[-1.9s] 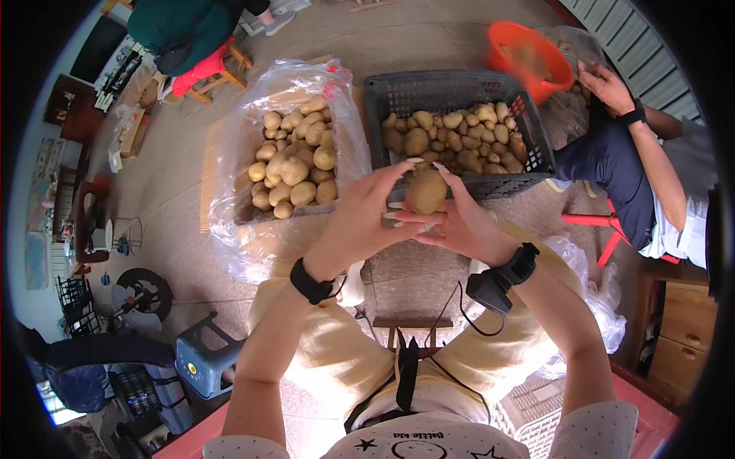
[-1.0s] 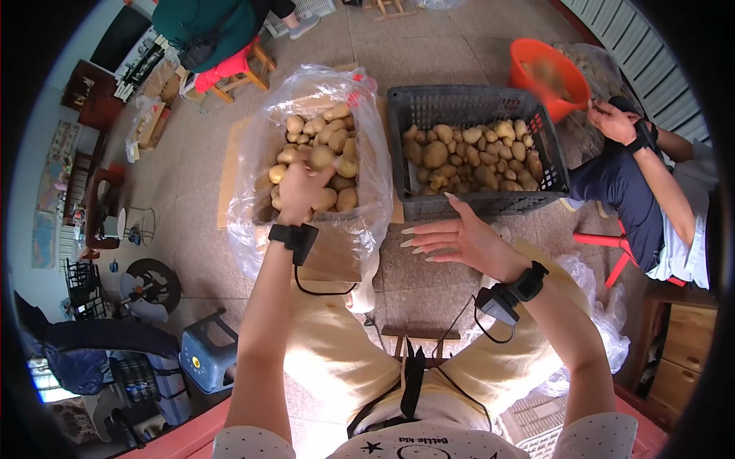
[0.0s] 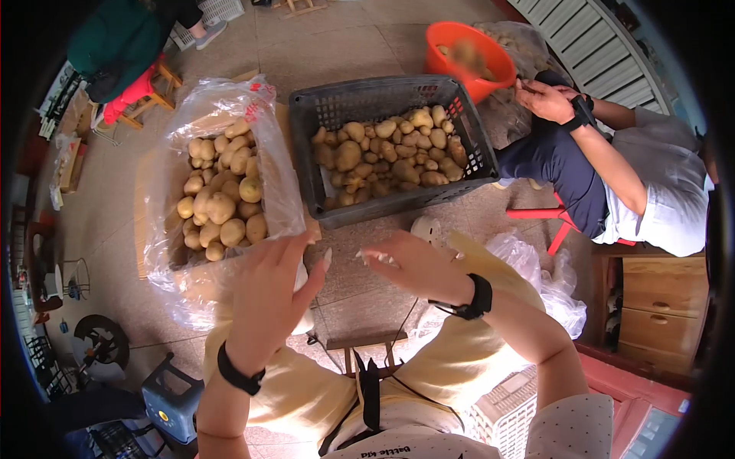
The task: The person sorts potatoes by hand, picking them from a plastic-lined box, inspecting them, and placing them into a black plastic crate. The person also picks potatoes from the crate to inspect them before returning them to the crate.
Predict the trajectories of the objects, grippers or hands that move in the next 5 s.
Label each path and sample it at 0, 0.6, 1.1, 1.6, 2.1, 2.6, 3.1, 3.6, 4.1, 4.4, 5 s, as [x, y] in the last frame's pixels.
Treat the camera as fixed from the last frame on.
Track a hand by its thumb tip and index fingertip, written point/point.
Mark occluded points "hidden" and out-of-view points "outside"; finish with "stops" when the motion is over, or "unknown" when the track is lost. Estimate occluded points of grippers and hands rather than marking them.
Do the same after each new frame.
smooth oval potato: hidden hidden hidden hidden hidden [392, 172] [355, 225] [341, 243] [342, 239] [343, 230] [335, 215]
left hand: [316, 266]/[308, 236] [322, 289]/[311, 249] [322, 289]/[310, 253] [315, 272]/[308, 232] [291, 251]/[287, 232] [250, 316]/[231, 323] [256, 352]/[234, 363] [259, 359]/[231, 366] [264, 360]/[230, 356] [258, 343]/[216, 324] [337, 260]/[310, 198]
right hand: [371, 262]/[366, 253] [420, 153]/[418, 147] [426, 165]/[432, 154] [429, 162]/[430, 158] [432, 165]/[434, 154] [400, 170]/[405, 176] [363, 226]/[365, 230] [350, 249]/[349, 240] [351, 244]/[352, 235] [352, 232]/[352, 231] [357, 206]/[340, 215]

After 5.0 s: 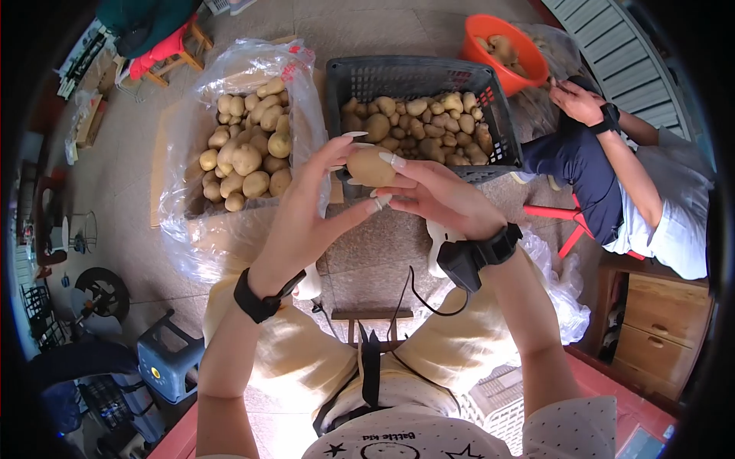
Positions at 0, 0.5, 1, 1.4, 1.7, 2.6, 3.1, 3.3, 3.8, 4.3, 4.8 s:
smooth oval potato: [371, 166] [366, 152] [348, 174] [361, 180] [362, 169] hidden hidden hidden hidden hidden hidden
left hand: [371, 206]/[352, 141] [377, 177]/[368, 143] [356, 189]/[338, 164] [368, 195]/[357, 162] [368, 186]/[359, 152] [206, 205]/[189, 189] [321, 186]/[316, 162] [354, 237]/[352, 213] [361, 246]/[355, 225] [357, 244]/[352, 221] [371, 241]/[369, 209]
right hand: [395, 159]/[375, 168] [399, 146]/[366, 167] [386, 164]/[375, 182] [377, 171]/[369, 188] [384, 159]/[367, 182] [388, 176]/[364, 193] [372, 204]/[365, 212] [380, 226]/[380, 226] [387, 237]/[391, 233] [393, 230]/[395, 224] [457, 122]/[460, 120]

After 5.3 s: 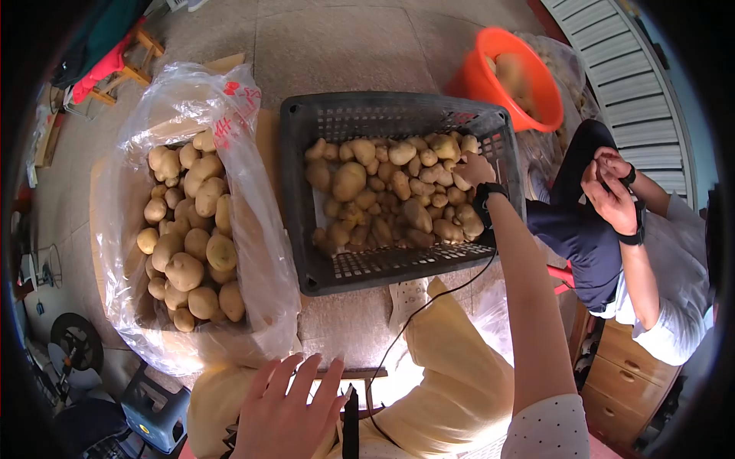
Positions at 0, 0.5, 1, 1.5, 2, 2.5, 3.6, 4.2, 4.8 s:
small tan potato: hidden hidden [460, 172] [351, 298] [323, 296] [318, 308] [315, 278] [303, 265] [235, 237]
left hand: [334, 398]/[336, 360] [316, 375]/[309, 338] [287, 358]/[280, 324] [356, 358]/[347, 296] [323, 352]/[308, 296] [328, 347]/[306, 304] [326, 313]/[295, 290] [310, 292]/[282, 260] [202, 242]/[197, 224]
right hand: [451, 171]/[463, 158] [444, 171]/[460, 158] [444, 149]/[445, 161] [370, 318]/[353, 305] [354, 300]/[330, 320] [340, 312]/[327, 317] [337, 276]/[327, 275] [333, 264]/[321, 279] [375, 239]/[343, 251]

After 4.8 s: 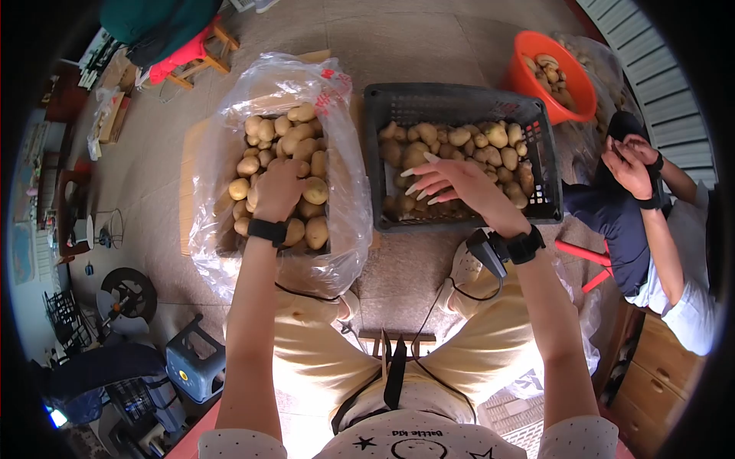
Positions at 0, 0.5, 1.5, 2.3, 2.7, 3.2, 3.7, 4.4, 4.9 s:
small tan potato: [333, 173] [301, 170] stops
large oblong potato: hidden hidden hidden [431, 159] [415, 168] [410, 170] [397, 166] [401, 170] [408, 169]
left hand: [301, 179]/[297, 166] [362, 194]/[358, 176] [382, 194]/[368, 170] [415, 196]/[383, 128] [417, 217]/[406, 126] [406, 223]/[410, 131] [371, 145]/[399, 163] [373, 141]/[406, 188] [420, 223]/[398, 130]
right hand: [437, 159]/[416, 174] [522, 139]/[510, 141] [494, 195]/[497, 195] [443, 149]/[431, 156] [432, 150]/[410, 157] [424, 154]/[402, 169] [446, 150]/[442, 156] [396, 192]/[417, 146] [432, 156]/[403, 167]

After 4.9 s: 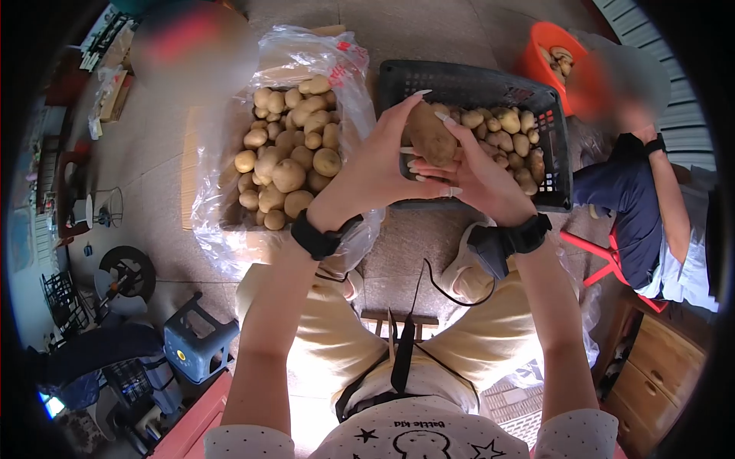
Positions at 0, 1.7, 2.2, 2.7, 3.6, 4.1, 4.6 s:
left hand: [442, 189]/[423, 93] outside outside/[473, 450] unknown
right hand: [456, 122]/[424, 134] [422, 201]/[423, 194] [424, 199]/[424, 193] unknown

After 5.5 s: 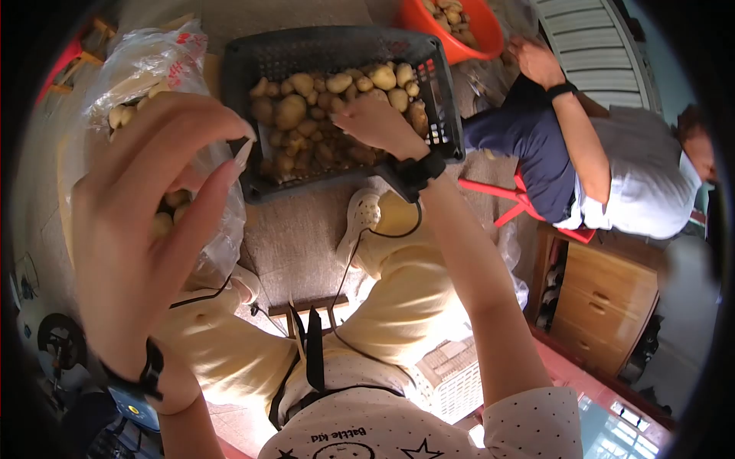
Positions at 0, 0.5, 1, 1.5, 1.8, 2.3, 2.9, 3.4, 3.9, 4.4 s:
large knobbly potato: hidden hidden hidden [363, 103] [281, 109] [231, 131] [221, 149] [264, 103] [190, 134] [121, 151]
left hand: [202, 168]/[227, 122] [182, 134]/[187, 89] [187, 124]/[189, 83] [192, 123]/[194, 83] [240, 151]/[221, 56] [237, 165]/[213, 100] [191, 123]/[231, 123] [204, 150]/[178, 123] [201, 161]/[170, 126] [125, 160]/[110, 140]
right hand: [335, 121]/[345, 125] [403, 149]/[403, 118] [399, 137]/[404, 114] [352, 110]/[366, 92] [282, 74]/[267, 92] [284, 85]/[234, 129] [230, 223]/[207, 79] [311, 64]/[247, 119] [264, 106]/[208, 186] [302, 91]/[237, 138]

